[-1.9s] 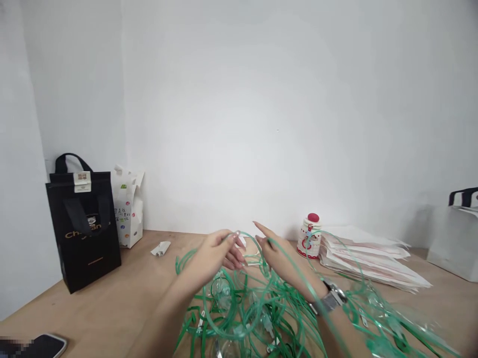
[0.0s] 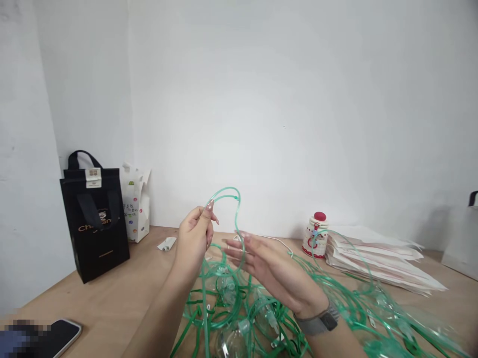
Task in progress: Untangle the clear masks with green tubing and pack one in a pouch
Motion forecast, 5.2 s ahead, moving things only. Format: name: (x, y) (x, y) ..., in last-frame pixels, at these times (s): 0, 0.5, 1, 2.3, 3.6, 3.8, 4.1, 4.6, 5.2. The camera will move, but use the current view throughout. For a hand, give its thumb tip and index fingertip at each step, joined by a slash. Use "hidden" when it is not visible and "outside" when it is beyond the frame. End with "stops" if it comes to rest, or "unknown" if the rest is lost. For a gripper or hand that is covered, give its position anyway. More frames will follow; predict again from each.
green oxygen tubing: (224, 234) (225, 223) (214, 222) (245, 242) (253, 247) (254, 247) (253, 256) (247, 273) (252, 273)
left hand: (213, 203)/(215, 220) (200, 197)/(208, 214) (191, 197)/(200, 206) (220, 217)/(229, 226) (225, 216)/(229, 227) (237, 221)/(228, 244) (243, 228)/(236, 253) (244, 227)/(241, 250) (244, 222)/(245, 240)
right hand: (246, 236)/(233, 231) (218, 315)/(204, 303) (293, 228)/(285, 226) (274, 221)/(268, 230) (282, 215)/(278, 216) (282, 214)/(279, 217) (279, 213)/(274, 235) (274, 214)/(267, 242) (264, 223)/(268, 249)

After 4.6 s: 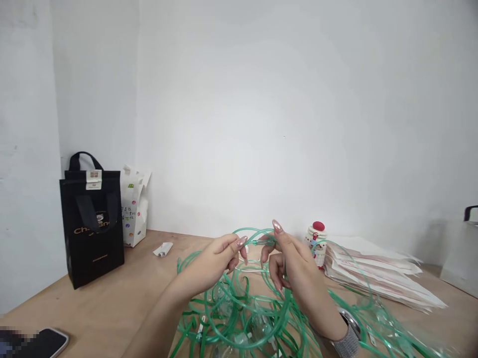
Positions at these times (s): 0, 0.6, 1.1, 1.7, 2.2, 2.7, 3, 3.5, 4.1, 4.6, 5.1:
green oxygen tubing: (246, 283) (251, 283) (252, 289) (253, 294) (252, 295) (261, 289) (220, 224) (192, 217) (213, 234) (217, 222) (236, 250)
left hand: (244, 235)/(240, 259) (244, 231)/(245, 249) (241, 231)/(244, 240) (247, 241)/(254, 238) (250, 241)/(247, 256) (234, 224)/(231, 248) (180, 200)/(185, 223) (153, 194)/(157, 214) (185, 203)/(186, 221) (172, 210)/(183, 233) (211, 213)/(208, 231)
right hand: (274, 224)/(267, 252) (264, 232)/(267, 259) (261, 240)/(262, 260) (262, 237)/(248, 237) (265, 241)/(248, 235) (279, 225)/(259, 212) (238, 286)/(229, 232) (282, 241)/(283, 246) (287, 226)/(276, 234) (234, 243)/(210, 260) (283, 222)/(280, 223)

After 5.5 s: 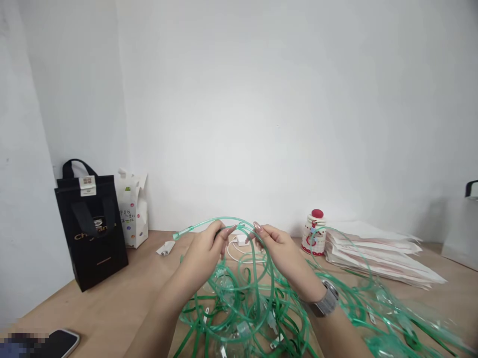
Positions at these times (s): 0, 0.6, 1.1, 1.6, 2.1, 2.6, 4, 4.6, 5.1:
green oxygen tubing: (239, 273) (243, 280) (246, 275) (234, 239) (228, 241) (201, 228) (203, 227) (203, 240) (203, 249)
clear mask with green strap: (236, 345) (236, 345) (236, 345) (236, 345) (236, 345) (236, 345) (240, 336) (241, 339) (243, 272)
left hand: (228, 226)/(223, 245) (232, 225)/(233, 240) (236, 226)/(243, 246) (194, 206)/(201, 221) (197, 212)/(210, 210) (174, 199)/(180, 210) (174, 199)/(182, 210) unknown
right hand: (253, 222)/(252, 239) (253, 226)/(245, 246) (260, 222)/(259, 240) (266, 222)/(258, 227) (258, 220)/(247, 232) (234, 287)/(241, 295) (229, 306)/(229, 312) (235, 323)/(242, 314) (245, 258)/(239, 245)

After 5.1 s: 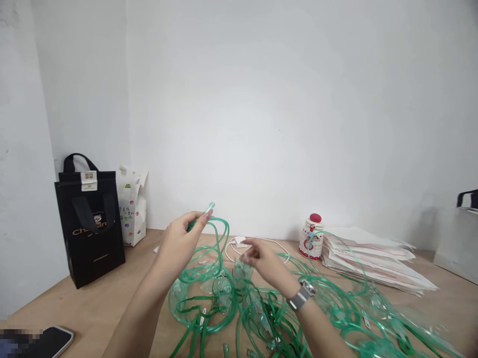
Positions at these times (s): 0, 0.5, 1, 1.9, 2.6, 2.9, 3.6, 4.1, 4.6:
green oxygen tubing: (205, 249) (208, 253) (208, 255) (222, 273) (239, 286) (237, 292) (240, 297) (240, 294) (239, 284)
clear mask with green strap: (243, 272) (246, 275) (243, 282) (290, 223) (285, 259) (291, 270) (298, 277) (299, 275) (293, 266)
left hand: (211, 214)/(212, 221) (213, 215)/(214, 220) (210, 213)/(212, 218) (229, 223)/(232, 226) (250, 239)/(255, 252) (251, 245)/(254, 259) (254, 257)/(252, 267) (254, 255)/(256, 263) (257, 245)/(261, 250)
right hand: (245, 259)/(239, 246) (241, 259)/(244, 261) (236, 276)/(239, 276) (303, 209)/(288, 205) (278, 243)/(267, 244) (279, 250)/(263, 239) (273, 251)/(271, 266) (276, 251)/(268, 261) (273, 243)/(269, 255)

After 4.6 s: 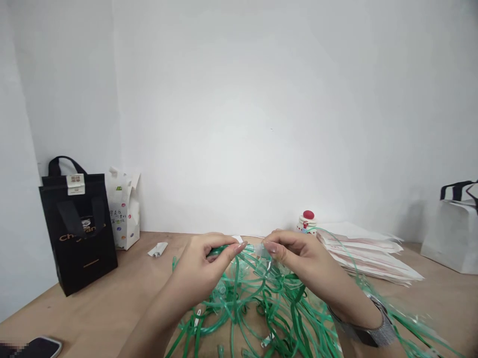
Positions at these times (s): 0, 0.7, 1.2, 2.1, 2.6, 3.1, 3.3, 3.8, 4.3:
green oxygen tubing: (228, 283) (230, 271) (241, 280) (238, 296) (242, 297) (243, 297) (244, 295) (251, 301) (248, 298)
clear mask with green strap: (270, 264) (263, 221) (280, 234) (287, 235) (290, 244) (283, 238) (286, 241) (294, 244) (287, 245)
left hand: (245, 243)/(250, 248) (226, 228)/(228, 229) (241, 243)/(244, 248) (245, 256)/(251, 265) (245, 257)/(243, 269) (249, 250)/(243, 267) (248, 247)/(245, 270) (254, 252)/(254, 276) (250, 244)/(253, 270)
right hand: (260, 241)/(258, 253) (300, 207)/(288, 209) (278, 226)/(298, 262) (257, 244)/(272, 252) (266, 249)/(267, 244) (271, 240)/(274, 259) (271, 238)/(266, 256) (275, 241)/(266, 249) (272, 242)/(257, 241)

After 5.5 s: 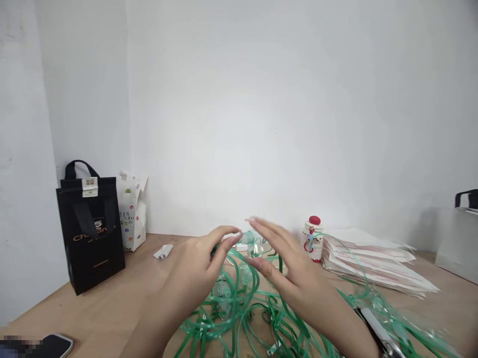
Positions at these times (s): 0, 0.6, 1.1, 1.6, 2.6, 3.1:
green oxygen tubing: (228, 288) (222, 278) (236, 274) (242, 275) (245, 297) (246, 298)
clear mask with green strap: (255, 242) (231, 221) (241, 226) (245, 218) (261, 242) (258, 243)
left hand: (233, 236)/(241, 233) (210, 212)/(210, 209) (227, 226)/(226, 239) (229, 226)/(219, 245) (245, 250)/(243, 265) (238, 235)/(222, 261)
right hand: (253, 258)/(247, 223) (227, 275)/(233, 226) (252, 248)/(253, 249) (261, 235)/(266, 249) (268, 231)/(260, 220) (266, 246)/(256, 232)

